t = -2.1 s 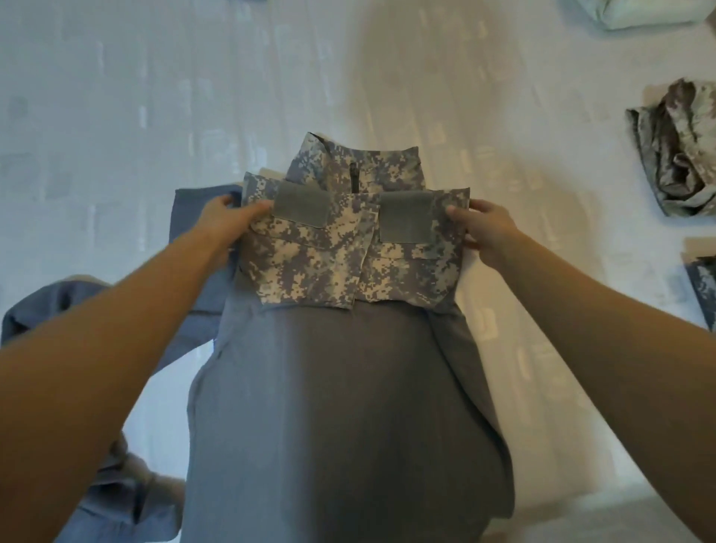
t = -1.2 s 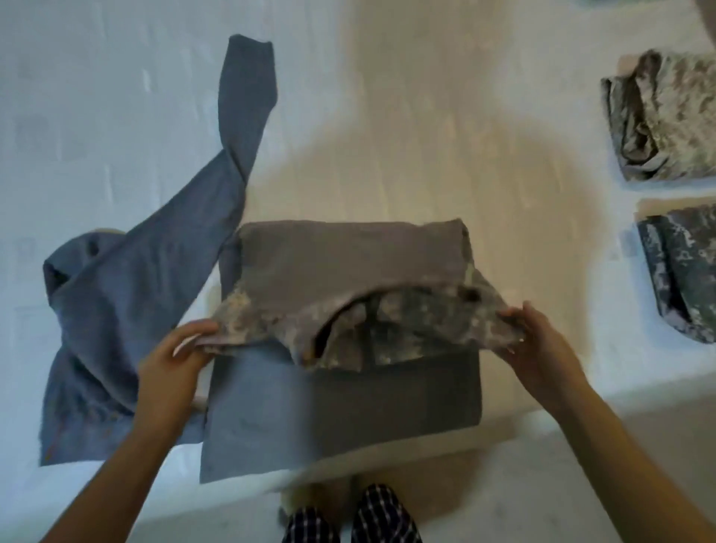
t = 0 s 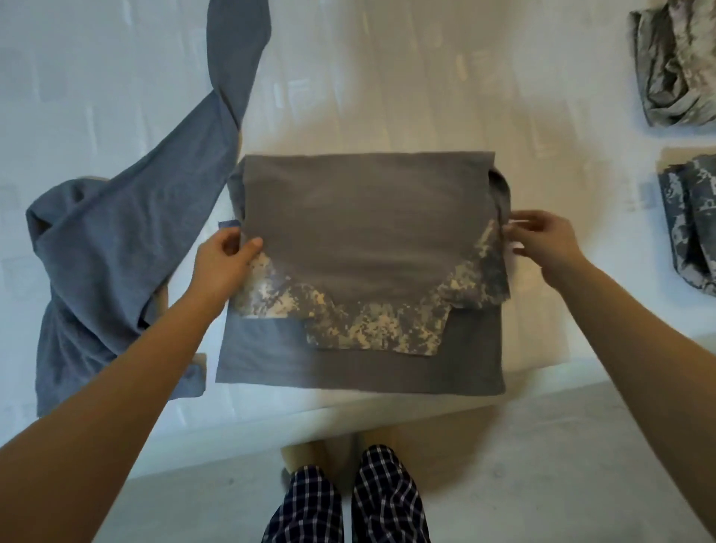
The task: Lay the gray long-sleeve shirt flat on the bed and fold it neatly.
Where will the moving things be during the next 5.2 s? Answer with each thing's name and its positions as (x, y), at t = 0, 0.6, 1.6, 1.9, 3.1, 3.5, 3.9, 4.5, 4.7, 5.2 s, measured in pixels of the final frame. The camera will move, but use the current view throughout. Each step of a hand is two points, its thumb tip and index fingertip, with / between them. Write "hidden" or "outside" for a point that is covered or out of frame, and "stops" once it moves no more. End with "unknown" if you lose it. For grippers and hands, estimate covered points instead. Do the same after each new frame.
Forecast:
gray shirt with camouflage collar: (369, 272) (366, 262) (366, 199) (363, 242) (362, 246) (372, 297) (373, 206) (373, 217) (372, 217) (351, 244)
left hand: (256, 240)/(253, 238) (333, 309)/(322, 298) (285, 17)/(307, 2) (304, 178)/(310, 166) (242, 331)/(230, 352) (249, 398)/(263, 407) (246, 158)/(256, 159) (310, 245)/(303, 219) (256, 232)/(229, 219) (242, 269)/(236, 256)
right hand: (499, 228)/(505, 224) (418, 297)/(424, 300) (471, 26)/(456, 32) (433, 173)/(432, 163) (485, 340)/(490, 345) (516, 374)/(497, 377) (507, 172)/(493, 179) (402, 243)/(407, 207) (402, 240)/(411, 205) (327, 273)/(343, 233)

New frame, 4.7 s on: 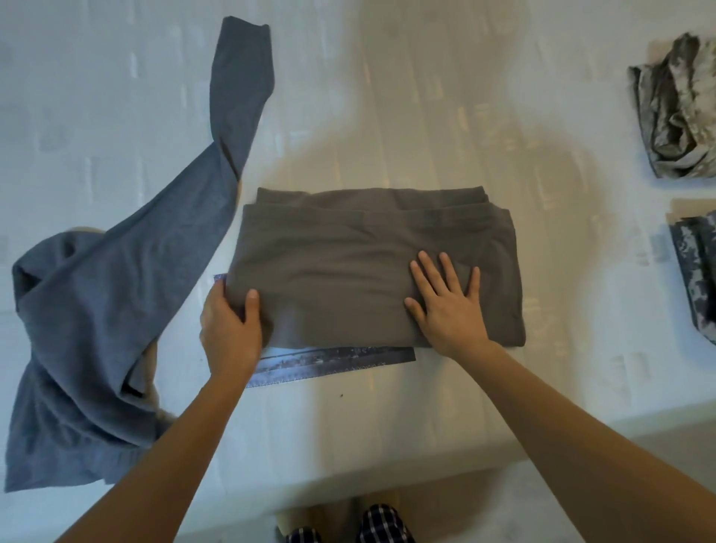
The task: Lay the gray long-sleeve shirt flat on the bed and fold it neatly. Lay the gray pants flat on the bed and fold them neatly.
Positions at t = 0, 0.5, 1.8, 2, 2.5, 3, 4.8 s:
gray shirt with camouflage collar: (375, 269) (353, 297) (408, 367) (404, 368) (411, 364) stops
gray pants: (112, 297) (112, 297) (112, 297) (94, 302) (114, 310) outside hidden
left hand: (253, 289)/(225, 274) (237, 329)/(230, 314) (317, 420)/(295, 384) (159, 464)/(132, 436) (29, 464)/(20, 461) outside unknown
right hand: (406, 295)/(415, 258) (326, 331)/(344, 288) (449, 347)/(476, 331) (373, 372)/(389, 333) (134, 449)/(125, 455) outside unknown

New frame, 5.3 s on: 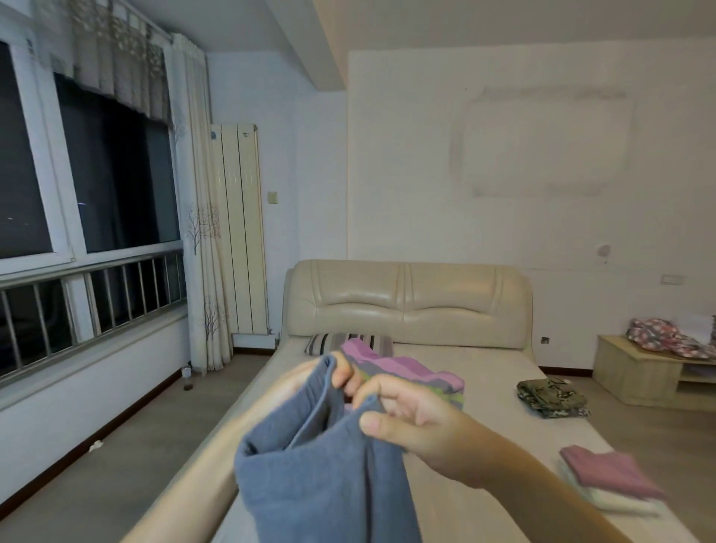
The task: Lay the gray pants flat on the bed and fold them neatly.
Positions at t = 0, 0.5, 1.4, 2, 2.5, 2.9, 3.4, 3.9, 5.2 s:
gray pants: (327, 470) (362, 451) (351, 470) (346, 349) outside outside outside outside outside
right hand: (355, 419)/(347, 417) (382, 374)/(382, 375) (376, 385)/(370, 375) (381, 299)/(380, 289) outside outside outside outside/(394, 542) outside/(396, 542)

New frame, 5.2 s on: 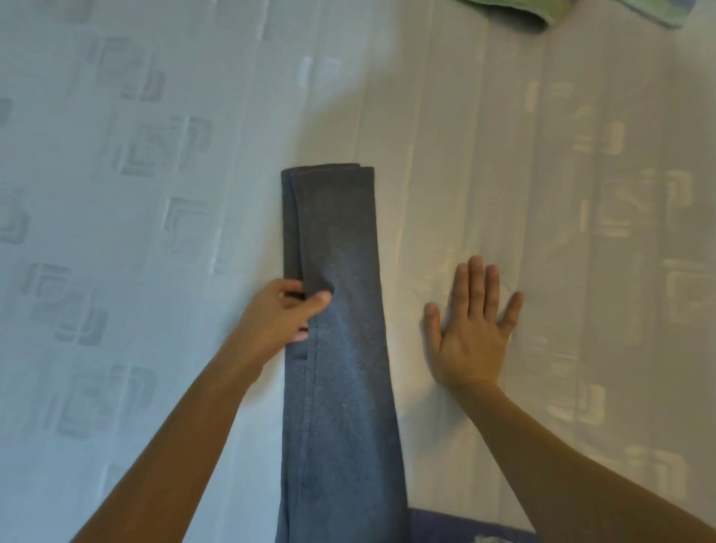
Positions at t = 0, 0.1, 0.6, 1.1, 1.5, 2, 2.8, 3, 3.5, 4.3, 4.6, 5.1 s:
gray pants: (341, 375) (343, 381) (339, 380) (337, 379) (331, 397) (339, 485) outside outside outside outside outside outside
left hand: (328, 289)/(311, 288) (322, 341)/(313, 342) (322, 211)/(311, 208) (305, 205)/(285, 207) (285, 374)/(276, 371) outside outside outside outside outside outside outside
right hand: (434, 303)/(469, 266) (434, 303)/(467, 267) (435, 302)/(468, 267) (434, 302)/(468, 265) (432, 304)/(466, 265) (434, 301)/(468, 263) outside outside outside outside outside outside

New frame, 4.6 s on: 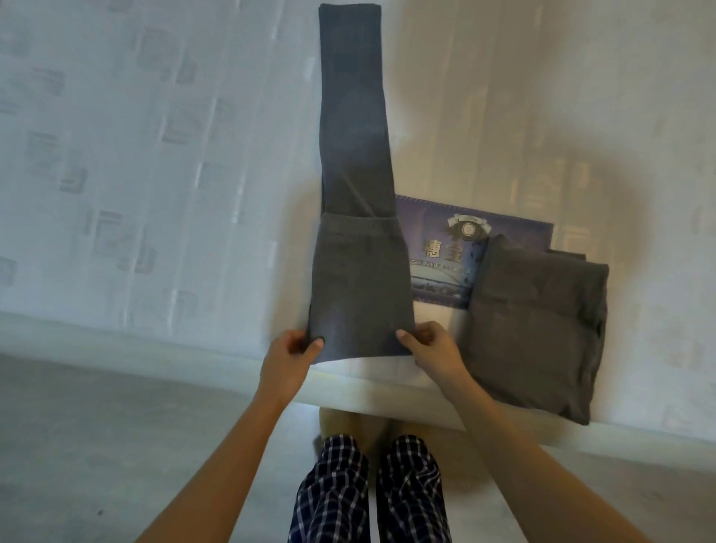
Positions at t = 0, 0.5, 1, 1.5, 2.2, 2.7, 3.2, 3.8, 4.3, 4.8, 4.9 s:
gray shirt with camouflage collar: (537, 325) (537, 325) (537, 325) (537, 325) (537, 325) (537, 325) (537, 325) (537, 325) (521, 331) (485, 329) (482, 329)
gray pants: (358, 213) (353, 251) (353, 234) (361, 168) (359, 232) (358, 227) (367, 175) (367, 228) (365, 235) (373, 267) (378, 292)
left hand: (321, 339)/(310, 339) (308, 379)/(293, 366) (331, 147)/(311, 143) (346, 83)/(354, 60) (353, 242)/(356, 235) (353, 152)/(343, 153) (361, 47)/(362, 34) (374, 293)/(383, 267) (360, 237)/(324, 241) (373, 273)/(359, 274) (376, 291)/(359, 282)
right hand: (398, 331)/(407, 332) (400, 369)/(407, 359) (417, 141)/(439, 116) (415, 143)/(438, 119) (416, 144)/(439, 119) (416, 145)/(437, 119) (416, 143)/(438, 118) (410, 257)/(416, 246) (558, 332)/(614, 327) (540, 349)/(537, 353) (538, 354)/(536, 352)

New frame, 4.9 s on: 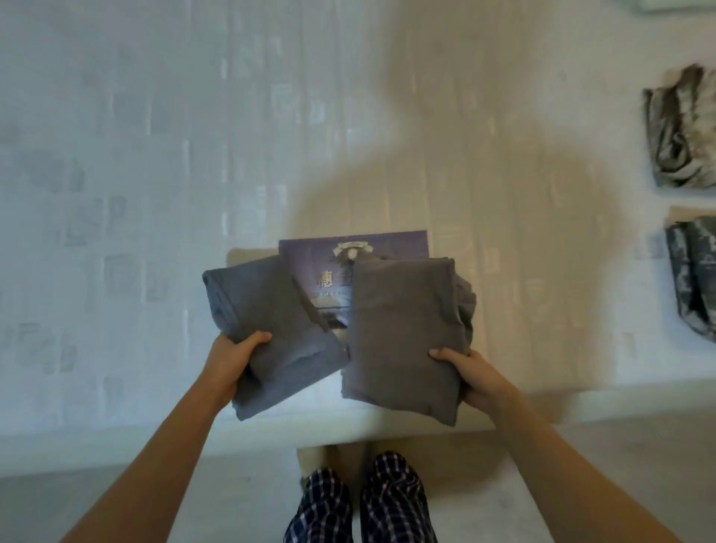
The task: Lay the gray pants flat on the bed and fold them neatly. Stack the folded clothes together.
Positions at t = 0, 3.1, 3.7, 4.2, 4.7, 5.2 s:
gray shirt with camouflage collar: (406, 336) hidden hidden outside outside outside
gray pants: (276, 333) hidden hidden outside outside outside

